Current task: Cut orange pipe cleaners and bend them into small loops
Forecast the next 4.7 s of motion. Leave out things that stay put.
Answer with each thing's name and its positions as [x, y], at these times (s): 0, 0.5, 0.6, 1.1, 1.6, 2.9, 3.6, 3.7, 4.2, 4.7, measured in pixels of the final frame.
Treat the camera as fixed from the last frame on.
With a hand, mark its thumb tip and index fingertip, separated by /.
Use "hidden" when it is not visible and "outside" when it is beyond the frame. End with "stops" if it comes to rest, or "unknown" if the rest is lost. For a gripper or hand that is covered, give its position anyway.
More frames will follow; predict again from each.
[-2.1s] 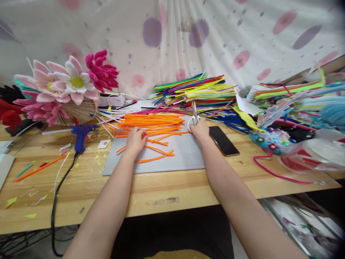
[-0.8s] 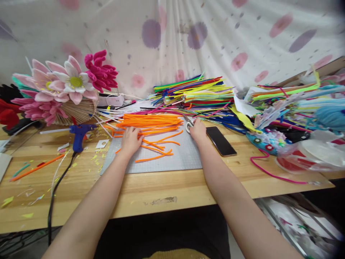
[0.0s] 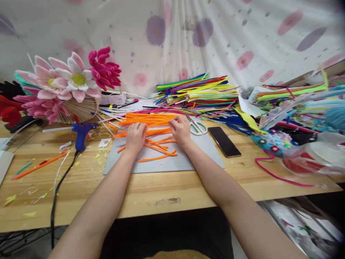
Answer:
orange pipe cleaner: [158, 127] [162, 111] [159, 107] [159, 111] [139, 110] [133, 113] [138, 111] [139, 111] [154, 123] [160, 136]
left hand: [145, 129]/[146, 127] [148, 127]/[151, 128] [151, 129]/[155, 131] [158, 133]/[161, 134] [151, 128]/[153, 129] [150, 128]/[150, 129] [148, 127]/[153, 125] [148, 128]/[152, 125] [159, 137]/[158, 137] [164, 144]/[162, 146]
right hand: [170, 123]/[168, 124] [176, 113]/[175, 115] [170, 114]/[171, 117] [162, 123]/[165, 124] [158, 126]/[159, 127] [151, 133]/[153, 139] [153, 138]/[154, 142] [155, 139]/[156, 142] [158, 132]/[155, 130] [163, 124]/[160, 126]

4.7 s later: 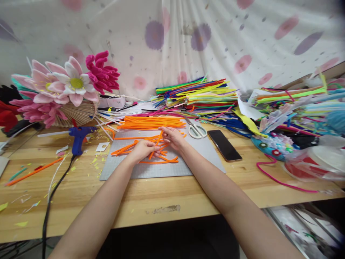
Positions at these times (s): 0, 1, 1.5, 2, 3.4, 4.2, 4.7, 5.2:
white-handled scissors: [195, 129] [195, 129] [193, 128] [195, 120] [163, 132] [163, 130] [193, 116] [192, 127]
orange pipe cleaner: [158, 140] [160, 139] [147, 136] [146, 134] [151, 132] [154, 133] [156, 141] hidden
left hand: [163, 148]/[161, 150] [163, 147]/[163, 148] [149, 138]/[149, 136] [148, 135]/[146, 137] [154, 134]/[153, 136] [155, 136]/[155, 141] [154, 141]/[155, 143] [143, 136]/[144, 136]
right hand: [162, 128]/[159, 130] [164, 125]/[161, 130] [193, 130]/[197, 126] [193, 122]/[194, 125] [170, 121]/[157, 140] [169, 121]/[160, 135] [187, 118]/[189, 122] [194, 131]/[198, 126]

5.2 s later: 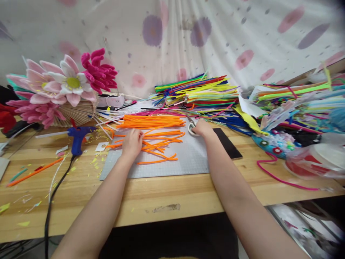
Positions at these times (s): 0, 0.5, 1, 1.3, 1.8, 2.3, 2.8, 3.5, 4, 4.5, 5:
white-handled scissors: [192, 125] [195, 128] [195, 128] [195, 128] [195, 128] [195, 128] [192, 126] [199, 123] [203, 122] [164, 131] [165, 131]
orange pipe cleaner: hidden [155, 128] [156, 109] [158, 111] [158, 111] [163, 130] [154, 129] [146, 123] [145, 123] [146, 127] [147, 127]
left hand: [142, 136]/[143, 136] [146, 131]/[146, 130] [147, 133]/[150, 133] [154, 137]/[157, 136] [156, 139]/[157, 141] [158, 146]/[156, 147] [149, 141]/[147, 142] [143, 138]/[143, 139] [140, 138]/[142, 138] [143, 138]/[142, 141] [143, 138]/[144, 140]
right hand: [194, 129]/[198, 124] [166, 127]/[166, 128] [163, 122]/[166, 124] [160, 126]/[161, 128] [161, 126]/[165, 129] [170, 121]/[174, 123] [188, 123]/[192, 123] [199, 125]/[201, 128] [200, 126]/[209, 128] [169, 120]/[158, 136] [172, 119]/[158, 136]

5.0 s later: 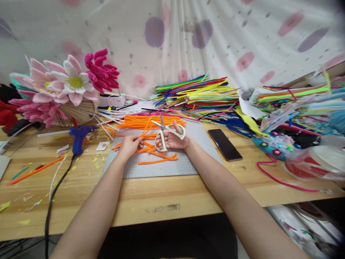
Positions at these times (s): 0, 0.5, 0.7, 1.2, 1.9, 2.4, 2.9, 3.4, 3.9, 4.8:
white-handled scissors: [166, 131] [169, 128] [168, 128] [169, 127] [172, 126] [195, 126] [193, 127] [197, 129] stops
orange pipe cleaner: [148, 127] [156, 131] [156, 131] [156, 131] [153, 125] [149, 139] hidden hidden hidden hidden
orange pipe cleaner: hidden hidden hidden hidden hidden hidden hidden [154, 131] [154, 113] [154, 116]
left hand: [144, 138]/[145, 140] [149, 141]/[150, 144] [150, 141]/[150, 143] [151, 142]/[151, 145] [145, 137]/[146, 138] [143, 139]/[143, 141] [137, 136]/[137, 137] [140, 131]/[141, 130] [142, 130]/[146, 133] [153, 138]/[158, 137]
right hand: [173, 120]/[159, 136] [178, 118]/[162, 130] [176, 119]/[162, 129] [178, 118]/[163, 129] [178, 116]/[169, 130] [194, 129]/[199, 131] [194, 131]/[196, 126] [167, 134]/[166, 133] [165, 123]/[168, 126] [159, 128]/[162, 130]

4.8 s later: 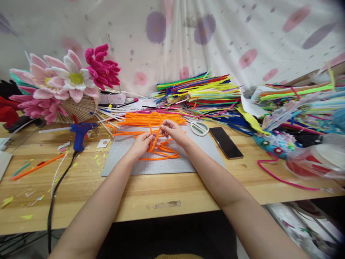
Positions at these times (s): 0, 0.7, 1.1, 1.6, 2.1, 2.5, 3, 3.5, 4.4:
white-handled scissors: [197, 127] [197, 127] [197, 127] [197, 127] [195, 126] [206, 126] [204, 126] [198, 121] [186, 113]
orange pipe cleaner: [155, 113] [155, 113] [158, 127] [157, 128] [152, 127] [150, 127] [149, 126] [149, 126] [146, 122]
left hand: [154, 136]/[158, 135] [154, 135]/[156, 137] [153, 137]/[155, 139] [147, 136]/[151, 139] [142, 135]/[145, 139] [141, 135]/[144, 137] [140, 135]/[143, 137] [140, 135]/[143, 136] [138, 133]/[140, 136]
right hand: [160, 126]/[162, 127] [158, 126]/[162, 127] [164, 123]/[168, 125] [177, 118]/[180, 121] [196, 128]/[197, 128] [203, 128]/[207, 131] [199, 127]/[205, 129] unknown

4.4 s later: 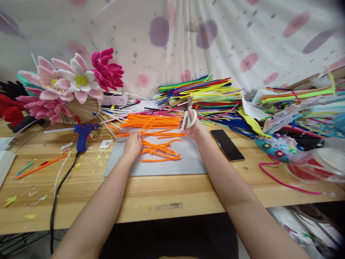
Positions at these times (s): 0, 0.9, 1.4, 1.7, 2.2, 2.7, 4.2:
white-handled scissors: [189, 115] [168, 129] [169, 128] [169, 127] [195, 124] [199, 129] [203, 132]
orange pipe cleaner: [148, 124] [157, 128] [158, 130] [159, 130] [160, 143] hidden hidden
left hand: [140, 135]/[142, 137] [149, 138]/[153, 140] [150, 139]/[154, 142] [151, 140]/[154, 143] [153, 141]/[153, 141] [141, 135]/[142, 135] [143, 127]/[146, 130]
right hand: [192, 108]/[183, 117] [177, 119]/[161, 131] [178, 119]/[162, 130] [178, 117]/[166, 129] [188, 124]/[192, 127] [199, 133]/[201, 134] [173, 117]/[171, 120]

